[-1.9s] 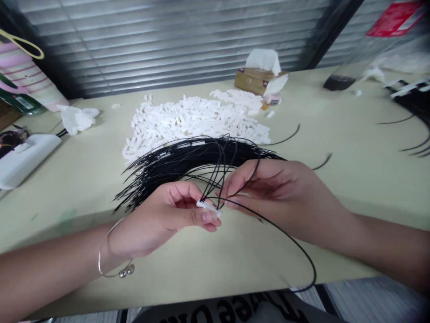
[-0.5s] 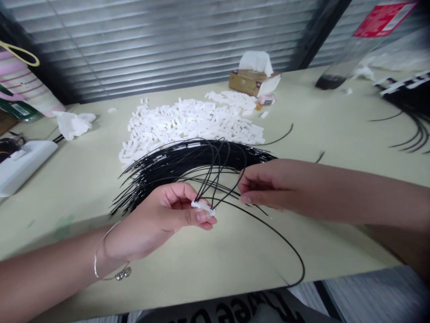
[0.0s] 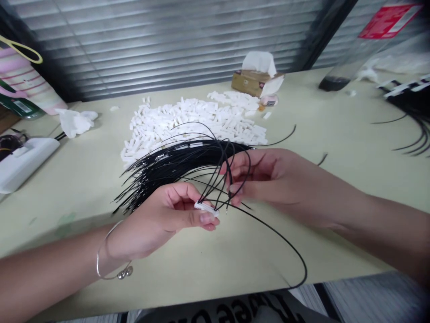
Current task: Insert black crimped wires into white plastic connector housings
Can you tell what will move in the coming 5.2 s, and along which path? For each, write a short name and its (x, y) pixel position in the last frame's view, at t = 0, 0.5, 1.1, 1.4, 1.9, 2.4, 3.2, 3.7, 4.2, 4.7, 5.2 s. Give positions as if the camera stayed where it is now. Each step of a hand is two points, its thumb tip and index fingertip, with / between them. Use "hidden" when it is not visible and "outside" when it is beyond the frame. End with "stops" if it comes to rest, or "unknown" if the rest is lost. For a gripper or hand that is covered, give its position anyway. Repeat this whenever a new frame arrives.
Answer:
white connector housing with black wires: (206, 209) (207, 208) (205, 207) (205, 207) (205, 206) (204, 208) (201, 205) (198, 208) (192, 198) (198, 199) (205, 202)
black crimped wire: (224, 151) (232, 149) (236, 151) (235, 152) (236, 153) (235, 155) hidden hidden hidden hidden hidden
black crimped wire: hidden hidden hidden hidden hidden hidden hidden hidden (190, 139) (238, 161) (260, 175)
left hand: (217, 217)/(205, 208) (215, 218)/(205, 208) (214, 215)/(201, 205) (214, 215)/(201, 208) (215, 213)/(202, 206) (215, 215)/(201, 210) (215, 211)/(198, 205) (216, 218)/(205, 212) (208, 196)/(202, 203) (211, 197)/(206, 202) (213, 202)/(214, 207)
right hand: (230, 194)/(229, 181) (231, 192)/(239, 187) (224, 205)/(238, 196) (219, 212)/(228, 196) (218, 205)/(230, 198) (213, 209)/(224, 207) (239, 183)/(254, 193) (164, 160)/(164, 166) (155, 170)/(157, 175) (205, 171)/(201, 182) (232, 186)/(238, 201)

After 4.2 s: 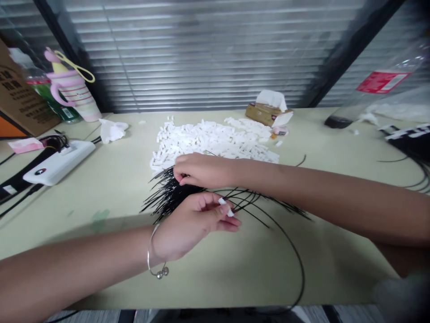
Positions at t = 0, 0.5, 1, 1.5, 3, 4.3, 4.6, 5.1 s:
white connector housing with black wires: (226, 207) (232, 209) (235, 213) (236, 217) (237, 219) (240, 224) (240, 227) (232, 212)
black crimped wire: (218, 157) (273, 181) (290, 194) (269, 204) (266, 207) (268, 213) (272, 217) (259, 202)
left hand: (243, 207)/(233, 213) (245, 208)/(238, 212) (243, 213)/(243, 218) (243, 217)/(246, 224) (244, 221)/(248, 230) (244, 219)/(252, 231) (243, 220)/(249, 238) (246, 218)/(241, 218)
right hand: (184, 180)/(185, 184) (245, 185)/(238, 194) (265, 200)/(270, 213) (253, 207)/(254, 223) (253, 207)/(253, 221) (255, 215)/(252, 226) (256, 216)/(256, 231) (244, 202)/(243, 205)

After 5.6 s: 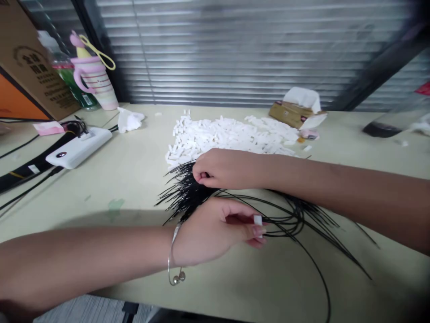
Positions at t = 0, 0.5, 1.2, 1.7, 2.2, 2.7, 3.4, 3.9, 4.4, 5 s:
white connector housing with black wires: (258, 223) (259, 225) (259, 224) (248, 208) (252, 212) (253, 212) (253, 213) (254, 216) (255, 214) (249, 214)
black crimped wire: hidden (224, 184) (240, 171) (305, 211) (295, 216) (293, 215) (291, 217) (288, 222) hidden hidden
left hand: (273, 229)/(271, 233) (294, 237)/(273, 232) (275, 231)/(273, 233) (262, 211)/(259, 212) (262, 213)/(263, 220) (261, 214)/(261, 223) (261, 217)/(260, 225) (266, 221)/(264, 229) (264, 214)/(264, 221) (269, 216)/(256, 223)
right hand: (205, 179)/(208, 187) (199, 185)/(200, 189) (203, 154)/(200, 158) (280, 219)/(298, 235) (279, 221)/(295, 233) (276, 223)/(294, 234) (278, 225)/(287, 239) (272, 228)/(281, 242) unknown

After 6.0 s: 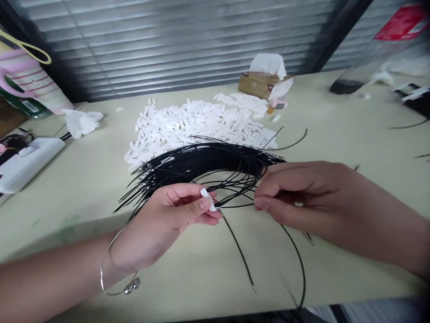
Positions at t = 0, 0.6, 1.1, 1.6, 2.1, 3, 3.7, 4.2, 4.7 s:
white connector housing with black wires: (208, 199) (208, 200) (209, 200) (210, 202) (209, 202) (210, 203) (180, 108) hidden hidden
black crimped wire: (286, 205) (282, 201) (284, 200) (286, 201) (284, 201) (266, 212) hidden hidden hidden
left hand: (217, 199)/(218, 203) (216, 199)/(217, 202) (217, 200)/(220, 205) (218, 201)/(222, 205) (219, 203)/(219, 206) (220, 203)/(220, 209) (195, 99)/(199, 111) unknown
right hand: (259, 200)/(270, 220) (259, 201)/(258, 215) (263, 197)/(258, 214) (260, 197)/(256, 213) (259, 195)/(256, 211) (236, 208)/(229, 216) (317, 122)/(310, 108) (300, 116)/(289, 124) unknown

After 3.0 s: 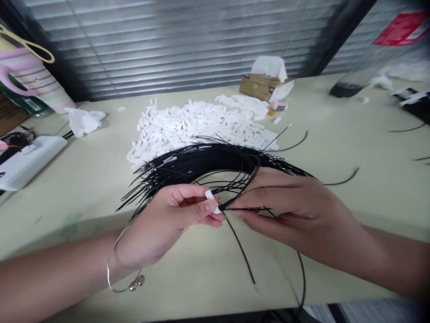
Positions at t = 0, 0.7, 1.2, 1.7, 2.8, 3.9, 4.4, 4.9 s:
white connector housing with black wires: (213, 202) (187, 107) hidden hidden hidden hidden hidden hidden
left hand: (223, 202)/(223, 208) (202, 99)/(206, 110) unknown
right hand: (238, 207)/(231, 215) (320, 124)/(313, 110) (302, 117)/(291, 125) outside outside unknown

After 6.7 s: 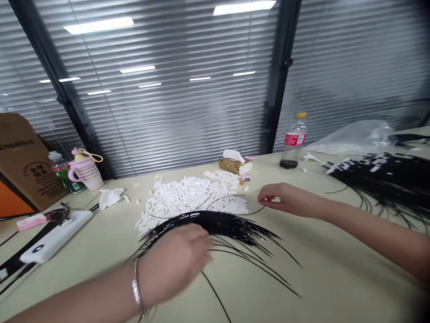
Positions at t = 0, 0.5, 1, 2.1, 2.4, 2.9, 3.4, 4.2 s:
small white connector housing: (160, 203) (176, 236) (207, 302) (205, 266) (201, 264) (207, 275) (207, 275) (209, 271)
black crimped wire: hidden hidden hidden hidden (257, 226) (239, 230) (214, 221) (220, 229)
left hand: (211, 255)/(215, 252) (208, 236)/(209, 241) (204, 305)/(210, 304) (207, 272)/(196, 272) (211, 273)/(207, 270) (211, 282)/(218, 278) (214, 287)/(204, 276) (212, 278)/(212, 274)
right hand: (258, 202)/(259, 202) (241, 208)/(244, 206) (239, 208)/(245, 209) (245, 217)/(253, 221) (257, 233)/(263, 231) (234, 234)/(242, 238) (201, 253)/(212, 243) (211, 251)/(204, 243)

